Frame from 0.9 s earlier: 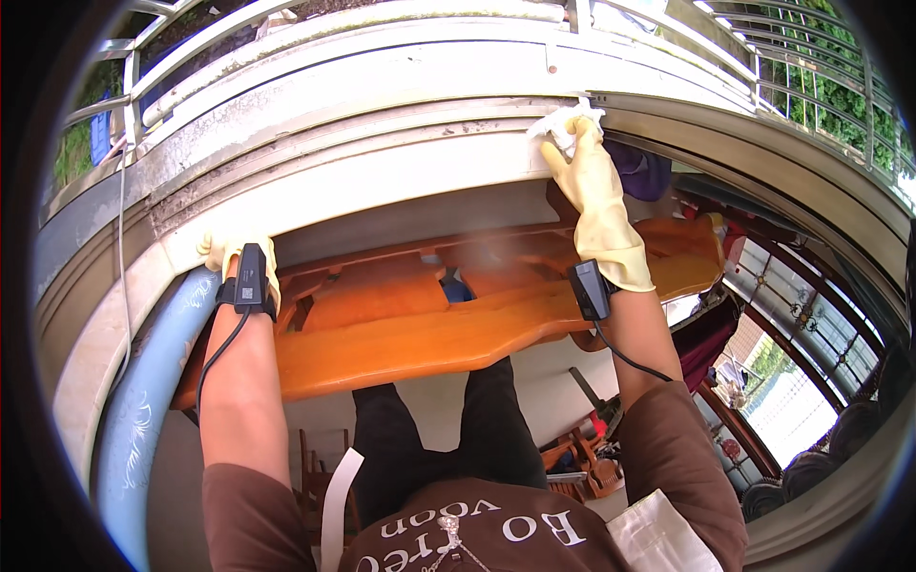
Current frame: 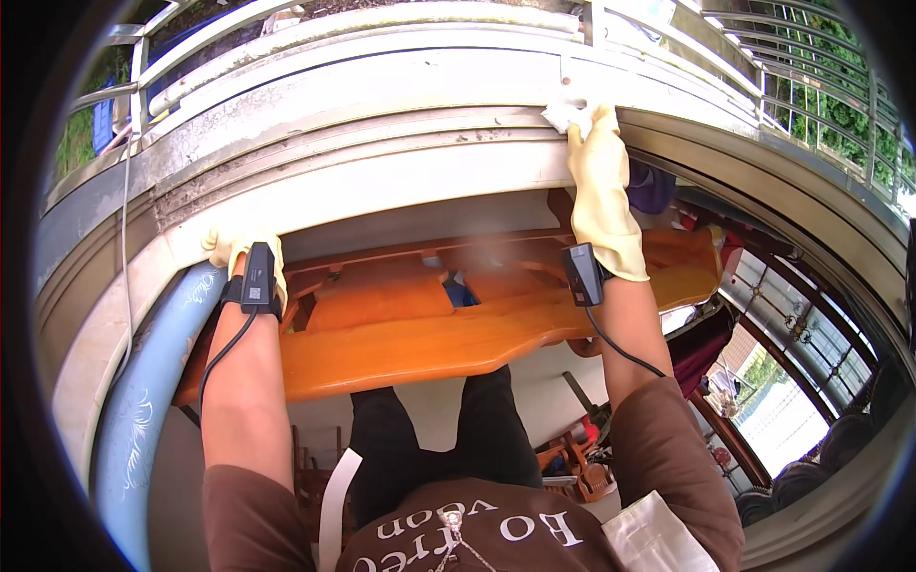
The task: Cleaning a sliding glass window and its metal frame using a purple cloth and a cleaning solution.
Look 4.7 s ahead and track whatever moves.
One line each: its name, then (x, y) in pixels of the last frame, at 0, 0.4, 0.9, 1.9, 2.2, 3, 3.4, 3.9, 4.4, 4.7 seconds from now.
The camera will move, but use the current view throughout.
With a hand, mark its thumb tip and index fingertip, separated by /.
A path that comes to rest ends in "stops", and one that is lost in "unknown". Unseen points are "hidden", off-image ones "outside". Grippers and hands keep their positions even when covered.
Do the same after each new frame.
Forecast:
crumpled white wipe: (567, 116) (546, 105) (532, 125) (552, 121) (554, 123) (557, 123) (511, 125) (560, 137) (498, 149) (573, 137)
right hand: (569, 121)/(590, 113) (558, 128)/(577, 108) (548, 133)/(561, 115) (555, 130)/(578, 108) (555, 128)/(589, 103) (561, 123)/(574, 113) (547, 128)/(550, 114) (567, 130)/(568, 128) (520, 139)/(512, 127) (581, 134)/(585, 116)

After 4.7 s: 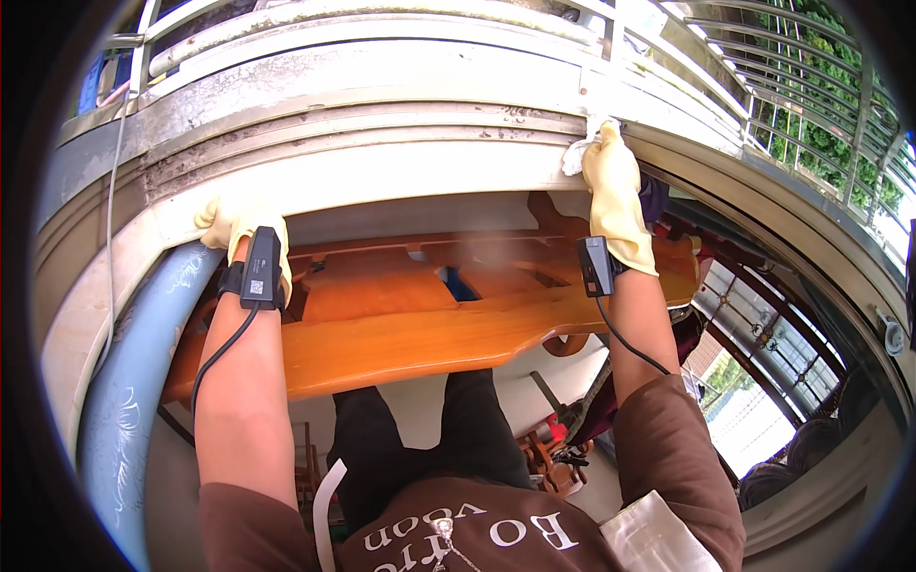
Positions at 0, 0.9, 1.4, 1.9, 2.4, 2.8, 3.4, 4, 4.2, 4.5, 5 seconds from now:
crumpled white wipe: (582, 144) (496, 131) (566, 127) (573, 144) (497, 144) (565, 138) (568, 136) (552, 144) (539, 145) (567, 143) (562, 144)
right hand: (591, 143)/(595, 126) (501, 115)/(498, 120) (586, 118)/(587, 125) (585, 148)/(586, 128) (516, 134)/(508, 122) (588, 136)/(584, 131) (582, 132)/(577, 134) (569, 139)/(572, 149) (553, 140)/(559, 154) (574, 149)/(582, 138) (577, 149)/(584, 146)

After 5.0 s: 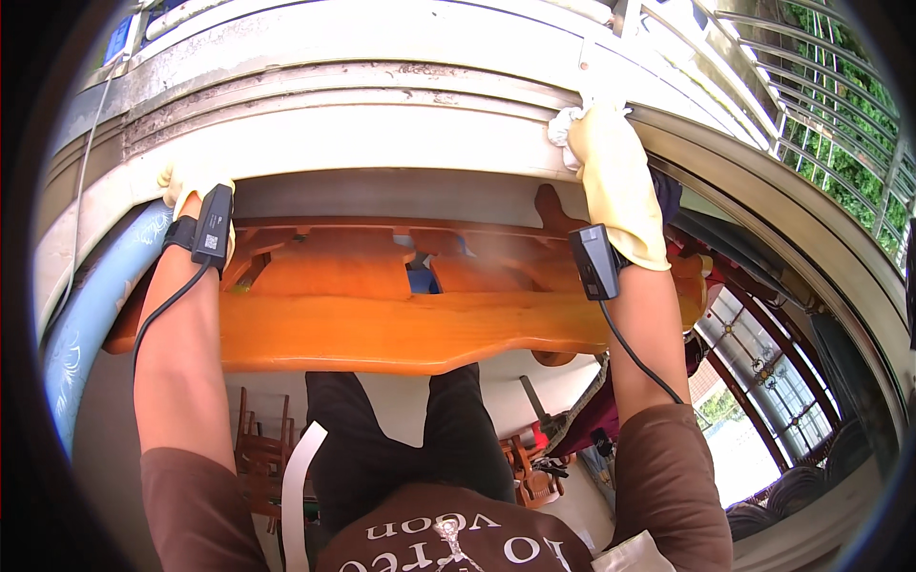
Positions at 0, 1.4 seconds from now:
crumpled white wipe: (567, 129) (408, 100)
left hand: (211, 202)/(205, 202) (226, 183)/(215, 186)
right hand: (583, 136)/(593, 134) (416, 83)/(423, 80)

